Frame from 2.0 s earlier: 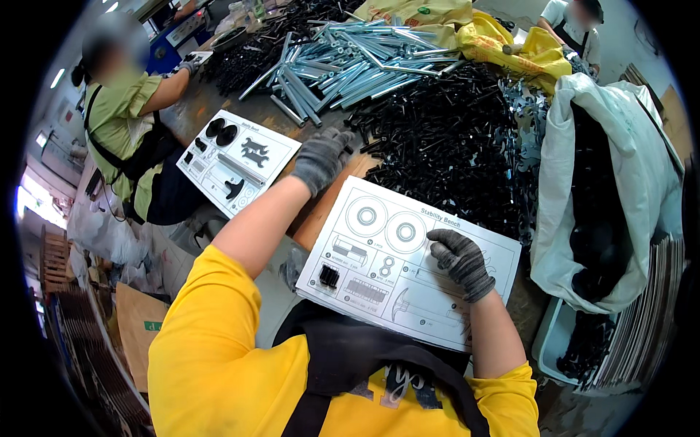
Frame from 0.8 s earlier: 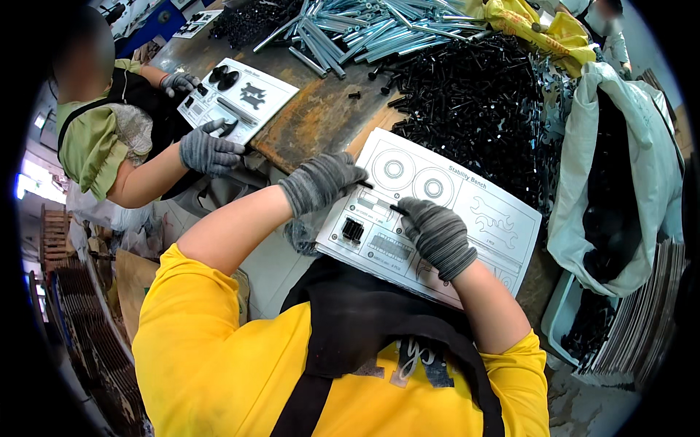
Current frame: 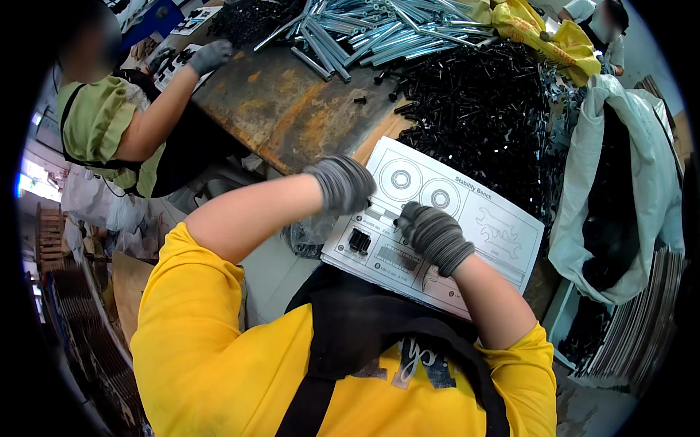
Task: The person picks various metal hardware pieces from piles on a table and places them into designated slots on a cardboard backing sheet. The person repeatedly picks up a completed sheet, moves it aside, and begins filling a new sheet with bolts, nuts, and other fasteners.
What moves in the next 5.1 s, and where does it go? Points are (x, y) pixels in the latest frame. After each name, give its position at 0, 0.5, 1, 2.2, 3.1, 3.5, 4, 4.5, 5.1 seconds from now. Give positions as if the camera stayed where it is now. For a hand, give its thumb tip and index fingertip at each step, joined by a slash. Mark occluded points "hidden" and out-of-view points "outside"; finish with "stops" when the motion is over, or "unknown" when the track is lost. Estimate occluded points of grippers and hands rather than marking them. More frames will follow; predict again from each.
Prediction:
long black bolt: (370, 203) (380, 202) (382, 207) stops
long black bolt: (398, 222) (395, 225) (383, 215) stops
round black plastic disc: hidden hidden hidden hidden hidden hidden (436, 171) (404, 181) (413, 181)
round black plastic disc: hidden hidden hidden hidden hidden hidden (462, 212) (441, 193) (440, 201)
left hand: (355, 200)/(351, 196) (364, 201)/(368, 190) (365, 220)/(373, 200) (350, 253)/(355, 225) (353, 208)/(355, 195) (360, 202)/(362, 186) (430, 179)/(430, 156) (394, 184)/(406, 168) (416, 158)/(420, 139)
right hand: (401, 223)/(408, 223) (411, 241)/(412, 225) (396, 225)/(400, 213) (391, 259)/(388, 238) (609, 210)/(623, 204) (610, 214)/(612, 214) (466, 199)/(466, 191) (441, 199)/(444, 182) (530, 182)/(533, 167)

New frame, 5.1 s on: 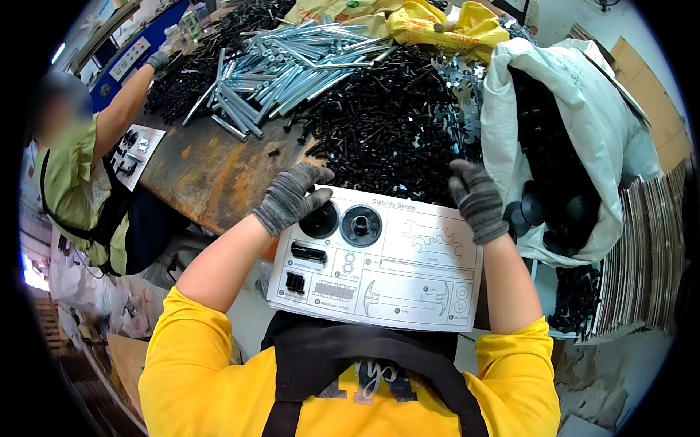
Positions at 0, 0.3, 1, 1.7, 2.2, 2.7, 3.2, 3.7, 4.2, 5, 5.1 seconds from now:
flat silver wrench: hidden hidden hidden (441, 182) (428, 213) (431, 232) stops
flat silver wrench: hidden hidden hidden (449, 169) (434, 246) stops
left hand: (330, 194)/(330, 174) (389, 174)/(392, 155) (403, 172)/(405, 157) (440, 181)/(436, 170) (411, 219)/(413, 209) (399, 230)/(407, 223) (405, 231)/(412, 216) (275, 115)/(254, 90) (263, 120)/(257, 110) (388, 257)/(387, 248) (391, 264)/(390, 256)
right hand: (455, 179)/(455, 163) (476, 145)/(488, 116) (468, 137)/(463, 125) (449, 157)/(446, 154) (451, 248)/(450, 238) (448, 252)/(458, 238) (452, 256)/(461, 242) (482, 279)/(488, 266) (558, 290)/(566, 283) (521, 285)/(535, 265) (516, 286)/(530, 264)

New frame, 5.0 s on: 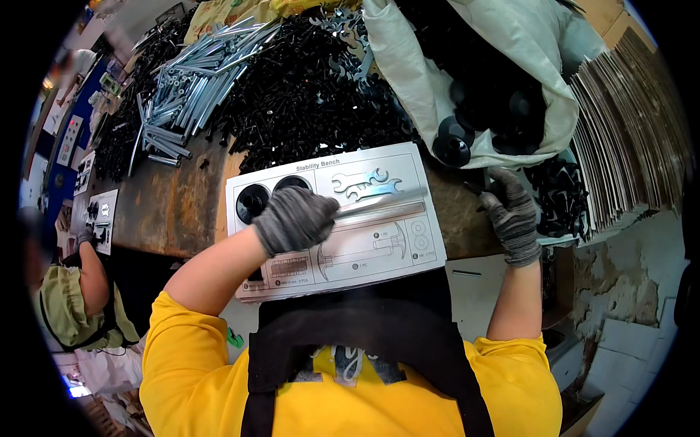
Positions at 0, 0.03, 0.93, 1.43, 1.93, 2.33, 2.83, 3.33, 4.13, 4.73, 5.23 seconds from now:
white printed cardboard sheet: (337, 222) (337, 222) (337, 222) (330, 223) (326, 222) (259, 238) (196, 242) (179, 229) (167, 228) stops
silver metal rod: (374, 204) (378, 215) (171, 229) stops
black T-shaped knob: (481, 190) (473, 192) (395, 239) (174, 250) stops
long black bolt: hidden hidden hidden hidden hidden hidden hidden hidden hidden (237, 225) (240, 250)
left hand: (327, 218)/(324, 209) (334, 223)/(330, 215) (256, 244)/(249, 231) (249, 295)/(232, 263) (239, 285)/(241, 268) (177, 286)/(186, 265) (178, 276)/(186, 259) (152, 267)/(156, 255) (285, 131)/(274, 122) (230, 235)/(231, 212) (235, 261)/(237, 245)
right hand: (483, 201)/(490, 174) (477, 203)/(483, 176) (401, 259)/(397, 240) (428, 207)/(425, 195) (433, 209)/(422, 190) (352, 239)/(335, 220) (259, 251)/(240, 237) (307, 197)/(297, 184) (332, 178)/(329, 166) (285, 118)/(280, 111) (275, 125)/(276, 111)

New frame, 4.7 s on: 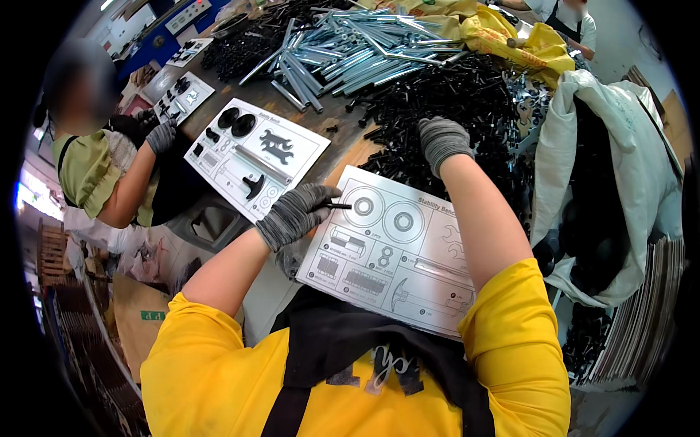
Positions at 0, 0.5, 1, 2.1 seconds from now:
long black bolt: (338, 206) (325, 229) (332, 231) (349, 228)
long black bolt: hidden (430, 135) (372, 251) (364, 250)
left hand: (326, 211)/(339, 191) (313, 235)/(324, 223) (324, 232)/(319, 226) (334, 231)/(340, 218)
right hand: (434, 141)/(430, 131) (426, 143)/(432, 131) (379, 263)/(384, 254) (375, 261)/(381, 247)

